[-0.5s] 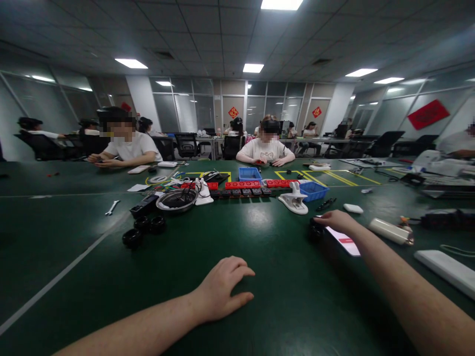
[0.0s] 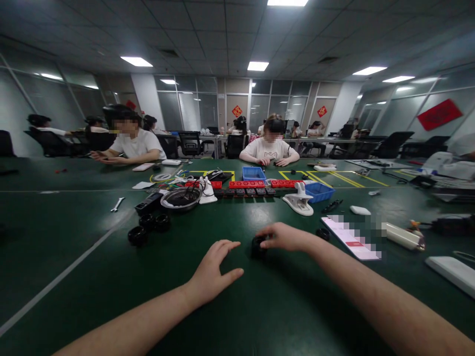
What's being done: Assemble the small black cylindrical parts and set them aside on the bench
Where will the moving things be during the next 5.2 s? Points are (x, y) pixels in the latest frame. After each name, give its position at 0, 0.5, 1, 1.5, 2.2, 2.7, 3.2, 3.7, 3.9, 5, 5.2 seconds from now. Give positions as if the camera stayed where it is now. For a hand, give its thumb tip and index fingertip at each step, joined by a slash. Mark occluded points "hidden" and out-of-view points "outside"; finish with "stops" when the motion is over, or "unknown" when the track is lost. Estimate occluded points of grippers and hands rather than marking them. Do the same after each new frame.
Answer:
small black cylindrical part: (259, 247) (253, 265) (255, 264) stops
left hand: (242, 272)/(243, 246) (255, 280)/(255, 253) (259, 280)/(258, 258) (256, 276)/(255, 256) (253, 276)/(259, 254) (253, 273)/(251, 256) (255, 273)/(258, 254) stops
right hand: (264, 244)/(257, 236) (262, 286)/(250, 264) (260, 285)/(260, 266) (257, 287)/(249, 259) (260, 283)/(252, 265) (249, 278)/(259, 262) (260, 278)/(253, 263) (261, 278)/(255, 263) stops

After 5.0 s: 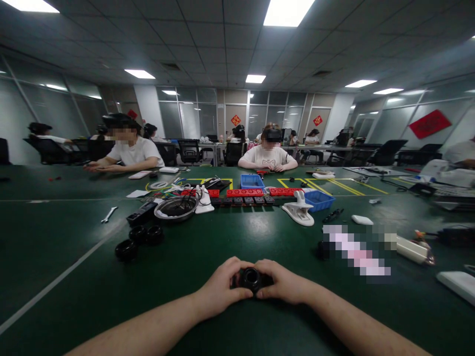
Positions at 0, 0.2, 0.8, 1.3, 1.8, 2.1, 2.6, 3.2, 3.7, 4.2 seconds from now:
right hand: (258, 300)/(253, 283) (257, 301)/(256, 284) (254, 304)/(249, 277) (257, 300)/(249, 280) (246, 303)/(257, 282) (255, 307)/(248, 277) (259, 302)/(248, 280) (248, 301)/(257, 280) (258, 304)/(249, 281) (260, 303)/(250, 283)

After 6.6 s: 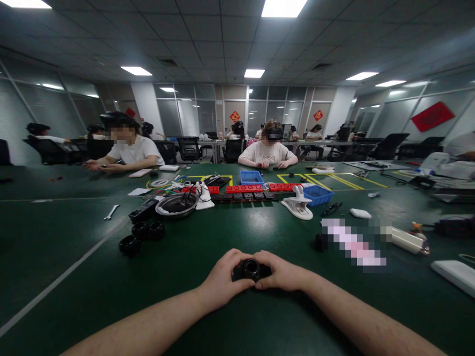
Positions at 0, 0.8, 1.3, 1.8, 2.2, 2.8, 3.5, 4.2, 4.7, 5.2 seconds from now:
right hand: (257, 290)/(248, 271) (250, 291)/(252, 270) (257, 294)/(249, 272) (258, 290)/(249, 273) (248, 290)/(255, 272) (259, 291)/(247, 272) (256, 294)/(253, 273) (259, 293)/(249, 272) (258, 291)/(248, 273) (247, 288)/(256, 271)

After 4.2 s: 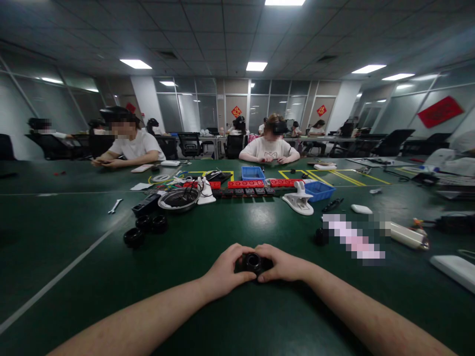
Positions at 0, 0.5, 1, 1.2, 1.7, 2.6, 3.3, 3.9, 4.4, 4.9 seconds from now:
right hand: (259, 284)/(250, 264) (258, 282)/(249, 265) (248, 279)/(256, 263) (248, 286)/(250, 259) (256, 282)/(250, 263) (246, 278)/(256, 261) (258, 279)/(249, 261) (259, 278)/(252, 262) (246, 276)/(255, 259) (258, 277)/(251, 264)

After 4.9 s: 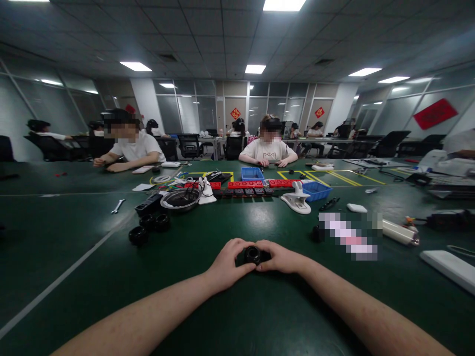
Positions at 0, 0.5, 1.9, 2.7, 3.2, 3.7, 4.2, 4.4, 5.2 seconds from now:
right hand: (258, 270)/(251, 259) (257, 278)/(256, 260) (259, 265)/(246, 253) (256, 271)/(245, 252) (257, 271)/(249, 254) (245, 273)/(250, 252) (258, 268)/(248, 254) (258, 267)/(248, 255) (246, 271)/(247, 249)

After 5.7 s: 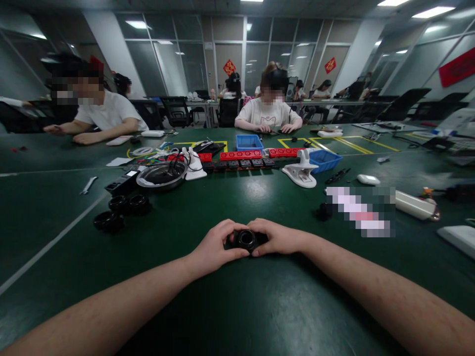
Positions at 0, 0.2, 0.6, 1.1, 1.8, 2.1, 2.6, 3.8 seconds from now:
right hand: (254, 257)/(243, 241) (255, 257)/(244, 241) (247, 260)/(252, 240) (248, 262)/(240, 240) (253, 258)/(241, 240) (253, 258)/(245, 243) (243, 250)/(251, 233) (254, 255)/(254, 240)

